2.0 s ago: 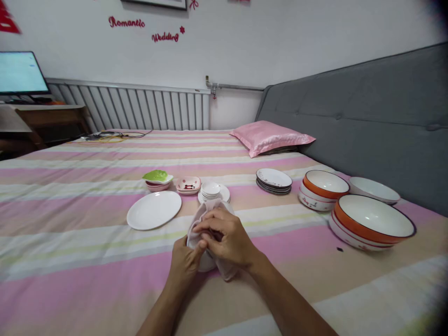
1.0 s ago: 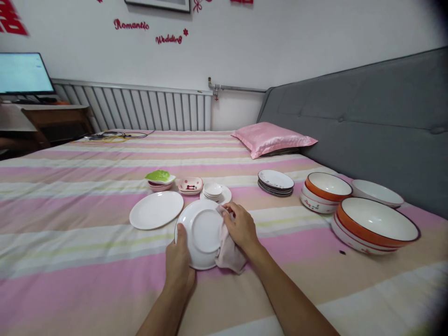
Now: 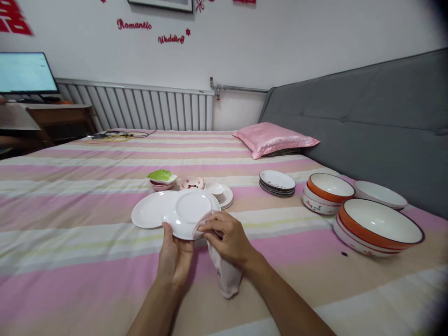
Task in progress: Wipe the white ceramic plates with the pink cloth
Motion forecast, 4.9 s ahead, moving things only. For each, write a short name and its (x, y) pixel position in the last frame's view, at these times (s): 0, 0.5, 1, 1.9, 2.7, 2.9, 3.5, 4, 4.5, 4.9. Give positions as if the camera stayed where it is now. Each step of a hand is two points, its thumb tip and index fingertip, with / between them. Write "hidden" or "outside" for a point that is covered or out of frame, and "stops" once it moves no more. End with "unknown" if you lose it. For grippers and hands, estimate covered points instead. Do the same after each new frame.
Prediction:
pink cloth: (224, 266) (221, 268) (230, 261) (240, 245) (228, 263) (224, 267) (233, 256) (237, 250) (232, 255) (230, 270)
dark-rimmed white floral plate: (193, 215) (206, 219) (218, 240) (210, 225) (194, 215) (201, 216) (219, 239) (210, 225) (214, 230) (210, 227)
left hand: (167, 223)/(175, 208) (191, 223)/(207, 221) (215, 236)/(217, 258) (187, 223)/(193, 214) (168, 222)/(175, 209) (181, 223)/(195, 212) (208, 231)/(221, 229) (188, 223)/(192, 213) (198, 226)/(205, 216) (188, 226)/(196, 214)
right hand: (207, 233)/(198, 231) (203, 235)/(192, 234) (223, 213)/(215, 210) (239, 202)/(235, 200) (205, 233)/(197, 234) (202, 235)/(193, 237) (225, 210)/(218, 205) (234, 206)/(228, 203) (225, 211)/(220, 209) (209, 232)/(202, 233)

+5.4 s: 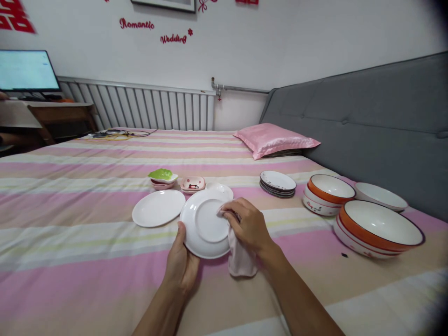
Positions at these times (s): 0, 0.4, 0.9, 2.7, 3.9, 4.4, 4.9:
pink cloth: (240, 252) (236, 256) (228, 261) (237, 248) stops
dark-rimmed white floral plate: (209, 224) (217, 234) (198, 219) (217, 232) (285, 177) (281, 177) (277, 177)
left hand: (184, 223)/(188, 213) (200, 225)/(208, 217) (171, 218)/(181, 209) (187, 220)/(192, 225) (200, 220)/(204, 228) (196, 220)/(199, 226) (180, 221)/(177, 218)
right hand: (228, 213)/(222, 213) (219, 219)/(212, 220) (209, 249)/(203, 249) (237, 222)/(238, 225) (288, 183)/(289, 183) unknown

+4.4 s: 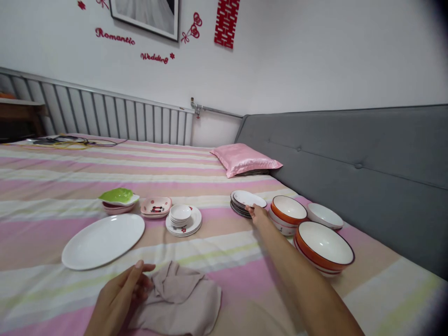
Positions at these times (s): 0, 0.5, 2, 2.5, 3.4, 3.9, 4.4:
pink cloth: (178, 300) (178, 300) outside outside hidden outside (190, 275)
large plain white plate: (104, 241) (104, 241) outside outside outside outside (158, 278)
left hand: (148, 263)/(153, 268) (127, 265)/(126, 258) outside outside outside outside (131, 266)/(144, 251)

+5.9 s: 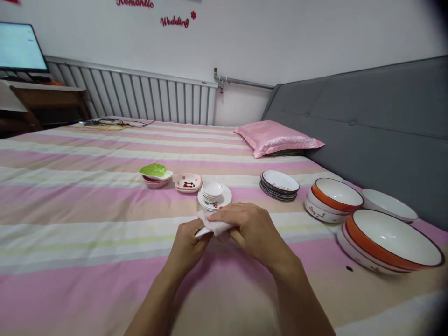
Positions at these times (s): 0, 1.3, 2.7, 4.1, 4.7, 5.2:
pink cloth: (216, 225) (230, 217) (217, 221) (246, 213) (219, 216) (210, 220)
large plain white plate: (210, 231) (206, 221) (195, 212) (218, 216) (193, 205) (195, 197)
left hand: (210, 229)/(211, 240) (201, 215)/(202, 213) (175, 208)/(179, 205) (193, 208)/(202, 205) (170, 204)/(178, 199) (173, 210)/(187, 199)
right hand: (228, 227)/(207, 221) (229, 209)/(224, 204) (225, 195)/(224, 196) (241, 196)/(238, 192) (217, 200)/(215, 197) (208, 209)/(209, 204)

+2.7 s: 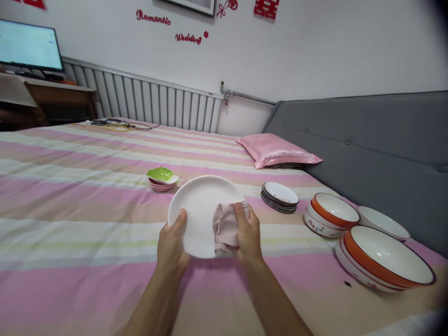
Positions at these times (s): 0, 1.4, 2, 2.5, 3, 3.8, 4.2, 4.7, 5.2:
pink cloth: (227, 227) (256, 221) (230, 222) (222, 225) (244, 215) (259, 220) (255, 220) (236, 219) (230, 220)
large plain white plate: (206, 217) (230, 222) (206, 209) (207, 202) (225, 195) (229, 213) (229, 213) (215, 201) (210, 200)
left hand: (187, 211)/(190, 209) (208, 213)/(213, 211) (184, 207)/(190, 203) (188, 213)/(199, 204) (207, 210)/(209, 199) (225, 227)/(216, 215) (224, 227)/(217, 214) (217, 219)/(207, 207) (221, 221)/(215, 211)
right hand: (237, 203)/(234, 203) (253, 205)/(248, 200) (230, 207)/(226, 204) (221, 214)/(220, 210) (242, 203)/(240, 199) (264, 203)/(254, 199) (256, 199)/(253, 199) (241, 201)/(235, 201) (230, 207)/(227, 203)

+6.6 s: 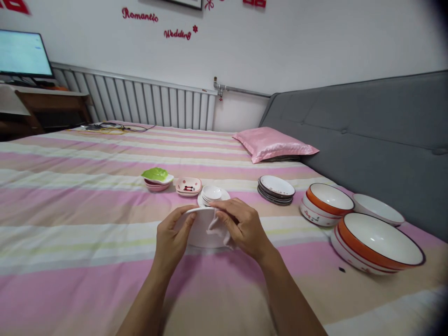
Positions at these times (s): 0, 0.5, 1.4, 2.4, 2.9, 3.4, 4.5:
pink cloth: (220, 227) (221, 225) (217, 223) (207, 231) (224, 213) (212, 221) (211, 227)
large plain white plate: (204, 228) (206, 228) (196, 225) (178, 222) (198, 213) (201, 232) (184, 222)
left hand: (195, 215)/(198, 210) (194, 214)/(197, 210) (175, 213)/(174, 213) unknown
right hand: (219, 213)/(208, 205) (220, 213)/(212, 208) (216, 210)/(212, 207) (206, 221)/(203, 210) (225, 204)/(220, 200) (215, 224)/(200, 216) (209, 217)/(206, 213)

